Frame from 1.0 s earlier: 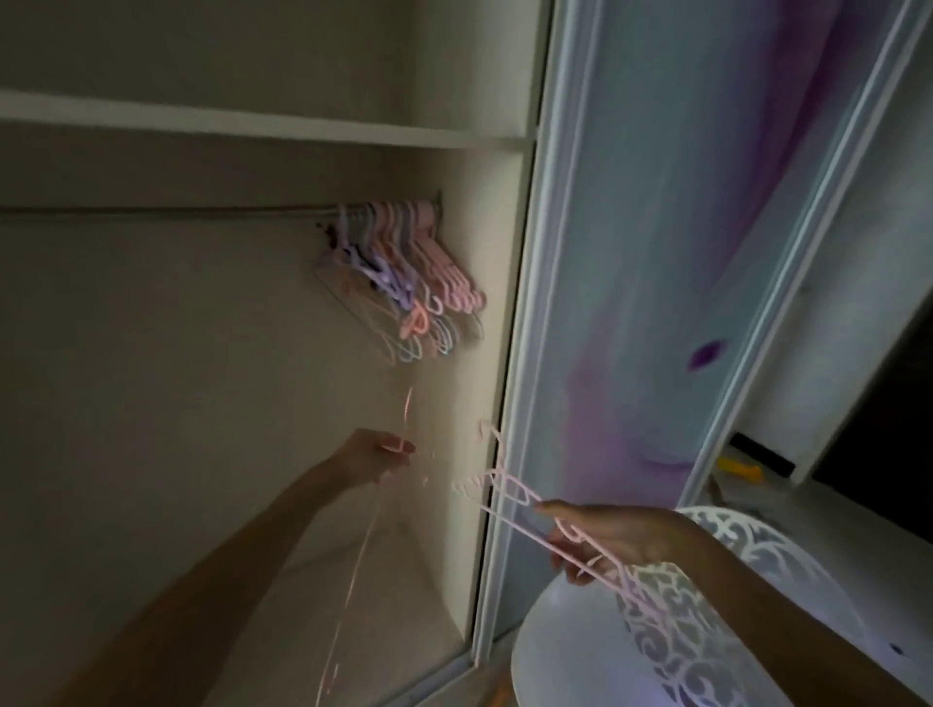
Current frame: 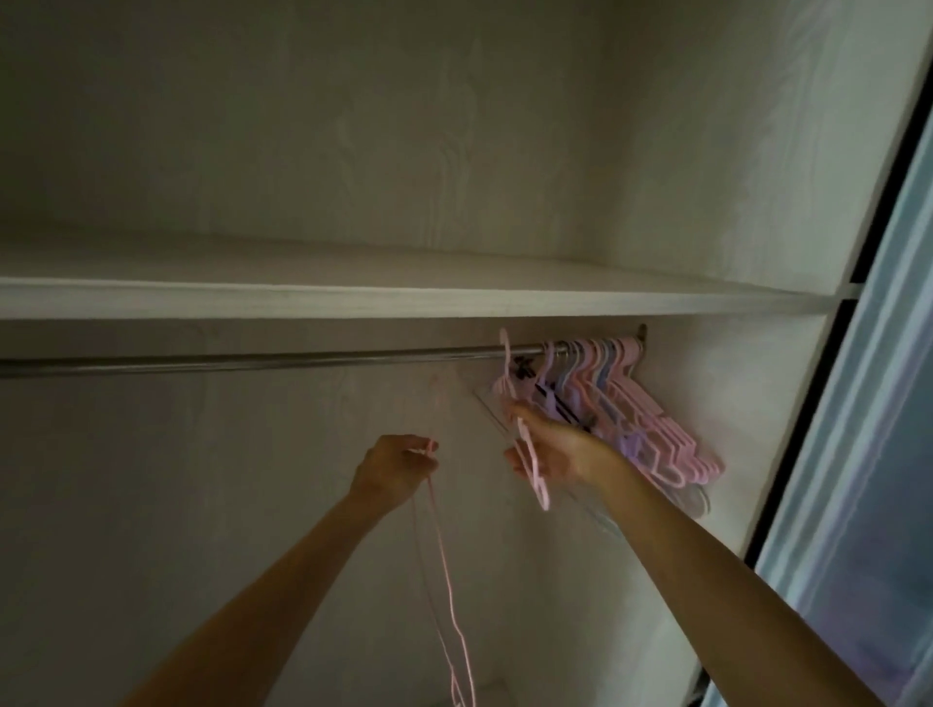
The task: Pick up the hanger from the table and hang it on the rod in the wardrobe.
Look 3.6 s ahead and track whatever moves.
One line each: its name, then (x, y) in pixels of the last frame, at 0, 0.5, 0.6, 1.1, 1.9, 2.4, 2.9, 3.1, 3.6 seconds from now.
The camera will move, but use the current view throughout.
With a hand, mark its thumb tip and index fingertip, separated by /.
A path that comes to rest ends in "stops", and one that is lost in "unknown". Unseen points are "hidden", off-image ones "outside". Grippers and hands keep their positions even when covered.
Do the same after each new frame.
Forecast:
pink plastic hanger: (528, 445) (529, 446) (526, 445) (537, 435) (567, 421) stops
thin pink wire hanger: (442, 576) (436, 539) (436, 531) (443, 501) (541, 510) (540, 466) (535, 451) stops
left hand: (433, 463)/(434, 450) (434, 447)/(437, 432) (436, 446)/(438, 432) (443, 434)/(445, 422) (504, 418)/(495, 422) (446, 374)/(460, 338) (438, 366)/(460, 334) stops
right hand: (505, 406)/(504, 424) (527, 444)/(520, 446) (530, 449)/(526, 454) (509, 376)/(503, 338) (498, 474)/(500, 459) (523, 432)/(516, 438) (514, 366)/(515, 335) (501, 376)/(501, 340) (533, 370)/(528, 338)

